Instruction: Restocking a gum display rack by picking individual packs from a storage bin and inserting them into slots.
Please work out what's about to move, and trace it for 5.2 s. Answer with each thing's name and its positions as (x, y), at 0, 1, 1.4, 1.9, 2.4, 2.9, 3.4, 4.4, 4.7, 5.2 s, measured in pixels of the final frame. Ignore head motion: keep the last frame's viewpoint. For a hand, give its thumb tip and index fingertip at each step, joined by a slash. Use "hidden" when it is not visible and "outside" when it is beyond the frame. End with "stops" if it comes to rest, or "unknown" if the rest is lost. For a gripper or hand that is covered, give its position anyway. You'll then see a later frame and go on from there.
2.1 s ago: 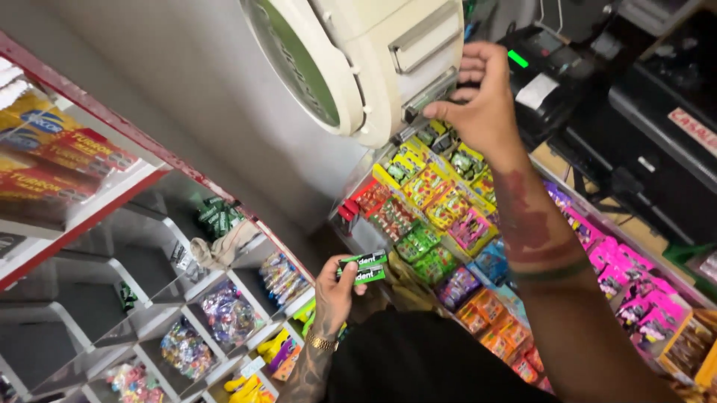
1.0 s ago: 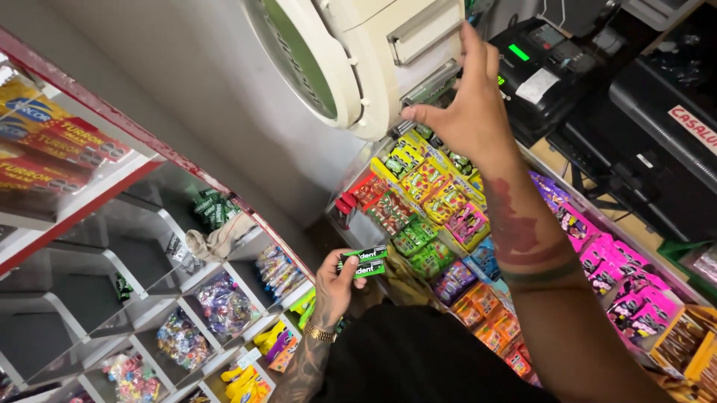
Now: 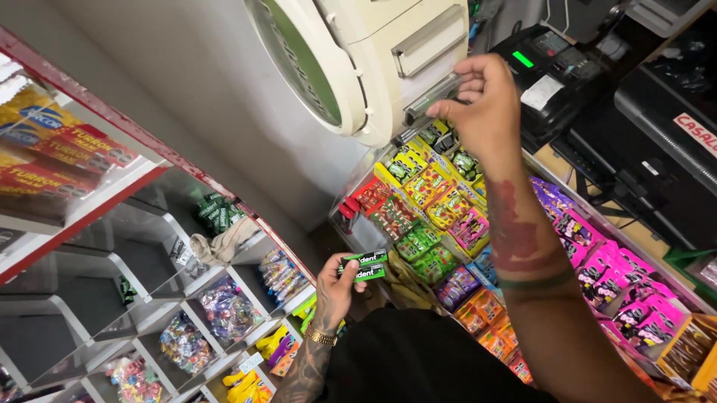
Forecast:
cream rotating gum dispenser: (364, 62) (364, 62) (364, 62) (364, 62) (364, 62) (364, 62) (364, 62) (364, 62) (364, 62) (386, 55)
bunch of green gum packs: (365, 266) (380, 271) (379, 267) (372, 268) (355, 272) (179, 305) (135, 303) stops
single green gum pack: hidden hidden hidden (434, 95) (496, 62) (399, 271) (309, 322) hidden hidden hidden
left hand: (355, 260)/(358, 262) (369, 265)/(372, 267) (364, 260)/(369, 254) (357, 265)/(360, 261) (338, 267)/(341, 264) (160, 325)/(176, 320) (107, 322)/(101, 324) (335, 307)/(331, 294) (425, 169)/(439, 128) (429, 88)/(405, 4)
right hand: (425, 107)/(458, 70) (457, 89)/(472, 59) (417, 228)/(411, 213) (423, 133)/(478, 80) (483, 73)/(492, 48) (408, 284)/(399, 271) (302, 323)/(303, 319) (390, 239)/(390, 236) (451, 161)/(476, 123) (433, 111)/(494, 39)

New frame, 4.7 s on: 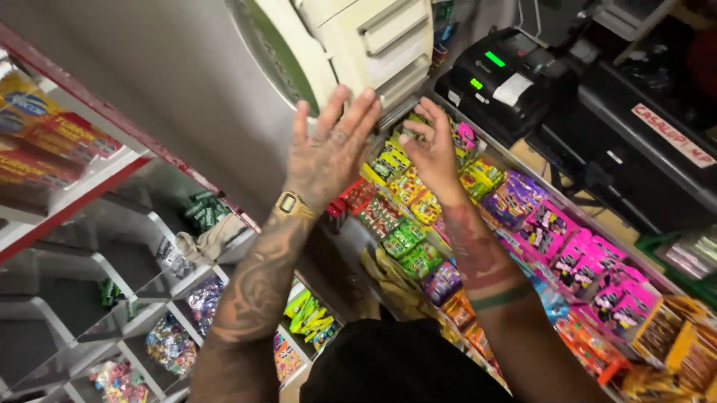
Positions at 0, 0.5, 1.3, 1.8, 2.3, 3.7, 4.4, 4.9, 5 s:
bunch of black gum packs: hidden (398, 61) (501, 3) (437, 92) (344, 176) (351, 175) (354, 171) (335, 175) (340, 174)
left hand: (375, 143)/(380, 100) (362, 60)/outside (371, 65)/(394, 45) (387, 138)/(389, 117) (356, 173)/(351, 167) (358, 155)/(374, 171) (367, 158)/(375, 163) (341, 160)/(355, 168) (345, 159)/(359, 168)
right hand: (403, 139)/(424, 104) (374, 86)/(421, 19) outside (413, 106)/(424, 98) (380, 144)/(429, 88) (379, 134)/(426, 83) (462, 82)/(466, 78) (376, 136)/(430, 91) (378, 134)/(429, 81)

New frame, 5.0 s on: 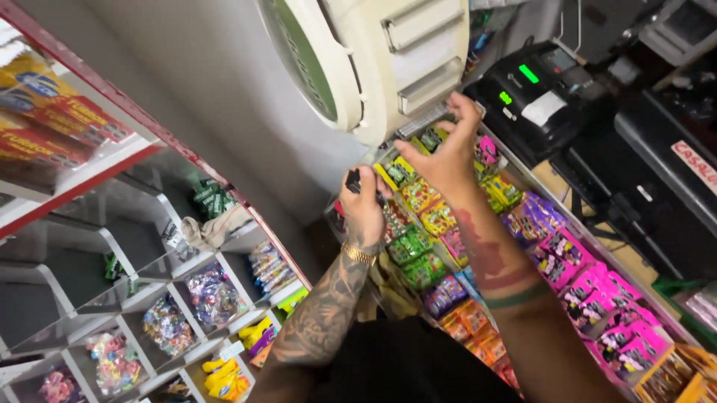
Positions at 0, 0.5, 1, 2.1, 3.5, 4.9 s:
bunch of black gum packs: (354, 181) (363, 183) (348, 187) (371, 192) (372, 189) (368, 195)
left hand: (361, 167)/(374, 177) (377, 169)/(384, 179) (365, 168)/(375, 181) (394, 189)/(389, 175) (371, 168)/(371, 170) (377, 183)/(376, 179)
right hand: (397, 144)/(458, 96) (485, 95)/(492, 90) (398, 153)/(450, 125) (441, 162)/(441, 152) (392, 165)/(420, 145) (397, 142)/(448, 98)

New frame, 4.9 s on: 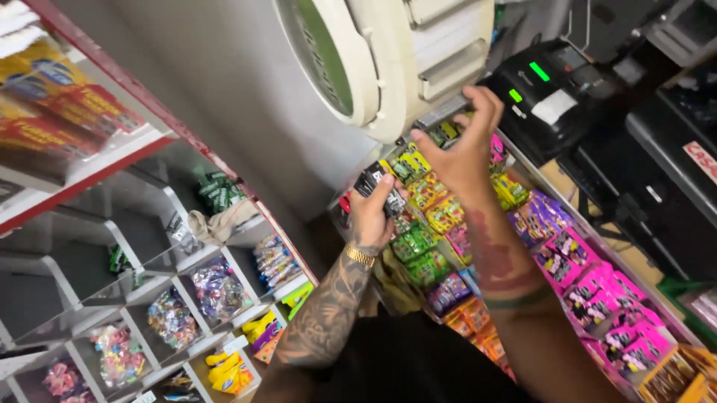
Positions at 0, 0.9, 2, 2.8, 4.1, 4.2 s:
bunch of black gum packs: (380, 188) (374, 186) (385, 198) (391, 196) (385, 202) (382, 201)
left hand: (390, 175)/(388, 172) (385, 173)/(381, 163) (389, 179)/(381, 173) (416, 187)/(403, 174) (397, 190)/(394, 178) (391, 189)/(399, 186)
right hand: (413, 134)/(468, 90) (412, 149)/(456, 127) (421, 139)/(471, 108) (413, 185)/(413, 176) (406, 176)/(419, 165) (419, 153)/(464, 128)

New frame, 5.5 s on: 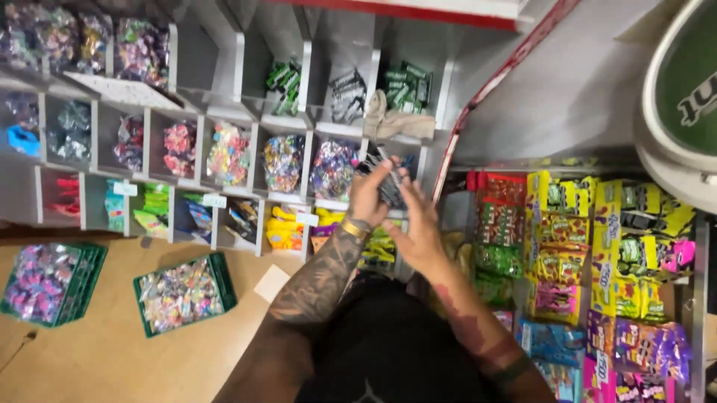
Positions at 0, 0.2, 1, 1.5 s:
bunch of black gum packs: (383, 176) (336, 92) (374, 96) (374, 96)
left hand: (387, 157)/(390, 154) (345, 113)/(338, 103) (347, 134)/(345, 144) (449, 206)/(450, 199)
right hand: (386, 219)/(405, 180) (375, 242)/(387, 211) outside outside

